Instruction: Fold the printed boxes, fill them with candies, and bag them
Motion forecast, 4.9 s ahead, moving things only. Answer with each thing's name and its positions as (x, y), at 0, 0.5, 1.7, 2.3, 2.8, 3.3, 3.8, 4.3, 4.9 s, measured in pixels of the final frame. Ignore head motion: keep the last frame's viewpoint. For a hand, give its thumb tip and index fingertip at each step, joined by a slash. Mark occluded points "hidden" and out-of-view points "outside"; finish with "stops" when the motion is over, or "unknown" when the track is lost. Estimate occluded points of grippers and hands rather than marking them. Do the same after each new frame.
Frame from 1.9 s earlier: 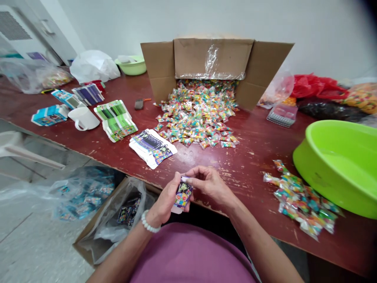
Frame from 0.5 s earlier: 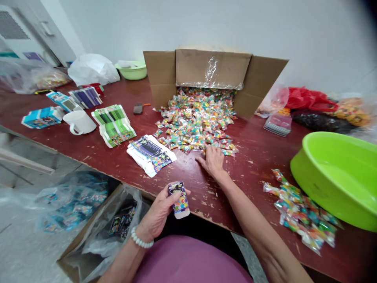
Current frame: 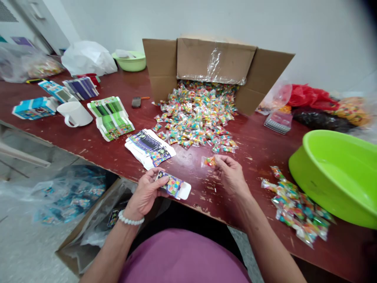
purple printed candy box: (171, 185) (186, 197) (177, 205) (176, 205) (176, 207) (163, 203) (119, 213) hidden hidden
purple printed candy box: (160, 156) (160, 156) (160, 156) (160, 156) (160, 156) (160, 156) (160, 156) (157, 157) (171, 206)
orange wrapped candy: (209, 162) (196, 187) hidden hidden hidden hidden hidden hidden hidden
left hand: (171, 178)/(164, 172) (187, 203)/(185, 185) (177, 177)/(186, 178) (173, 176)/(190, 177) (179, 181)/(191, 177) (163, 178)/(169, 175) (119, 194)/(120, 188) (131, 175)/(128, 166) (174, 211)/(188, 207)
right hand: (215, 156)/(214, 159) (199, 179)/(199, 181) (185, 187)/(187, 189) (181, 190)/(183, 194) (180, 191)/(182, 196) (165, 214)/(159, 188) (168, 156)/(174, 149) (173, 156)/(178, 159) (179, 178)/(177, 179)

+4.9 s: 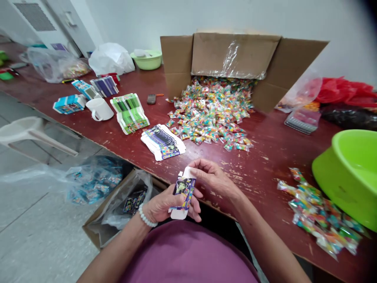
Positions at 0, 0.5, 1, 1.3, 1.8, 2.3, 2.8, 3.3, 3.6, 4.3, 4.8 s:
purple printed candy box: (183, 194) (185, 181) (189, 188) (189, 195) (186, 196) (185, 193) (185, 195) (184, 215) (164, 223) (181, 194) (178, 193)
teal wrapped candy: hidden hidden hidden hidden hidden hidden (230, 146) (231, 148) (228, 155) hidden hidden
left hand: (186, 198)/(199, 197) (195, 186)/(194, 182) (188, 183)/(185, 172) (187, 183)/(190, 180) (183, 176)/(193, 180) (182, 173)/(197, 181) (183, 172)/(192, 170) (188, 208)/(190, 189) (165, 228)/(170, 218) (189, 191)/(193, 188) (182, 178)/(187, 179)
right hand: (191, 169)/(189, 170) (192, 174)/(193, 180) (194, 174)/(194, 175) (194, 177)/(194, 172) (194, 180)/(190, 181) (187, 177)/(189, 179) (188, 183)/(185, 183) (238, 150)/(239, 150) (228, 156)/(229, 159) (192, 184)/(190, 173) (189, 181)/(190, 171)

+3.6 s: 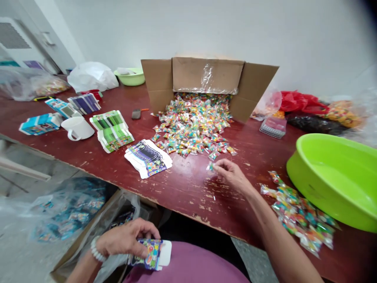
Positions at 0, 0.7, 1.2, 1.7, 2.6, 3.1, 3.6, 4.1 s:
purple printed candy box: (150, 253) (168, 216) (164, 215) (168, 217) (161, 218) hidden hidden hidden
left hand: (152, 258)/(158, 245) (175, 211)/(180, 207) (168, 198)/(173, 197) (166, 191)/(177, 190) (165, 194)/(174, 188) (121, 209)/(118, 200) (146, 175)/(142, 167) (145, 182)/(142, 177)
right hand: (213, 167)/(214, 170) (178, 203)/(175, 191) (175, 200)/(175, 189) (174, 202)/(174, 203) (166, 212)/(164, 206) (162, 170)/(162, 160) (162, 172)/(165, 158) (164, 166)/(166, 160)

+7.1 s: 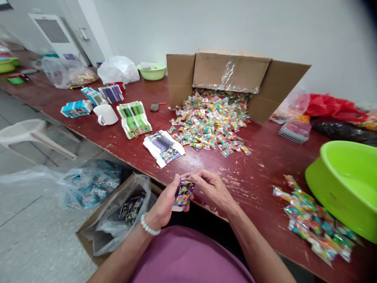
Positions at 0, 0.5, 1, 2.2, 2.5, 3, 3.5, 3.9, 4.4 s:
purple printed candy box: (183, 193) (186, 194) (187, 197) (191, 195) (187, 193) (184, 196) (183, 197) (184, 196) (163, 194)
left hand: (179, 174)/(192, 177) (181, 174)/(193, 192) (188, 177)/(195, 177) (193, 202)/(196, 186) (191, 200)/(195, 179) (186, 178)/(195, 182) (186, 177)/(194, 178) (186, 176)/(196, 181) (162, 180)/(168, 178)
right hand: (191, 179)/(190, 184) (188, 176)/(190, 181) (192, 179)/(190, 181) (198, 174)/(197, 174) (196, 175)/(191, 176) (191, 182)/(191, 182) (187, 186)/(189, 185) (189, 184)/(190, 187) (174, 186)/(177, 170)

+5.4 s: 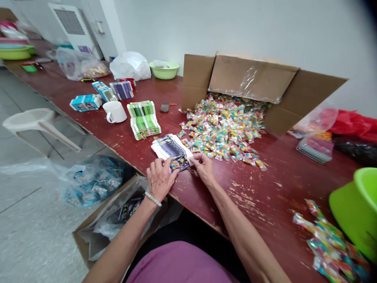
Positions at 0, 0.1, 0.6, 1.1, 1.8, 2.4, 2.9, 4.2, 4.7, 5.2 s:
purple printed candy box: (180, 164) (183, 167) (199, 214) (201, 200) (203, 207) (206, 216) (199, 218) (193, 201) (200, 199) (205, 212)
yellow wrapped candy: hidden hidden hidden hidden hidden hidden (276, 173) (252, 165) (231, 187) hidden
left hand: (176, 170)/(171, 160) (177, 171)/(172, 167) (205, 219)/(213, 217) (210, 204)/(205, 204) (202, 204)/(194, 182) (205, 207)/(195, 185) (194, 188)/(206, 191) (196, 197)/(189, 181) (199, 202)/(193, 187) (207, 216)/(205, 201)
right hand: (192, 158)/(193, 159) (195, 159)/(196, 161) (202, 185)/(201, 184) (208, 191)/(205, 197) (209, 190)/(207, 189) (205, 193)/(208, 194) (201, 198)/(200, 197) (254, 168)/(251, 164) (231, 187)/(225, 185) (215, 200)/(211, 200)

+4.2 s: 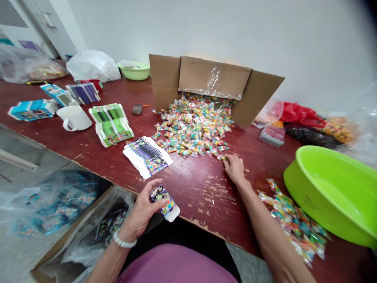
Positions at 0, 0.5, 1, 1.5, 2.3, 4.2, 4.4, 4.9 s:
purple printed candy box: (164, 202) (171, 198) (173, 208) (178, 213) (171, 218) hidden hidden hidden
purple printed candy box: (156, 164) (156, 164) (156, 164) (156, 164) (156, 164) (155, 164) (155, 182) (164, 224)
yellow wrapped candy: (223, 158) (200, 182) hidden hidden hidden hidden hidden hidden
left hand: (170, 198)/(164, 183) (172, 202)/(168, 188) (179, 214)/(178, 200) (187, 215)/(187, 204) (172, 188)/(184, 194) (130, 185)/(130, 176) (128, 179)/(130, 171) (166, 232)/(185, 220)
right hand: (226, 160)/(223, 157) (204, 181)/(200, 180) (187, 197)/(183, 198) (189, 191)/(189, 185) (178, 206)/(177, 208) (170, 162)/(173, 164) (172, 172)/(174, 172) (173, 190)/(172, 189)

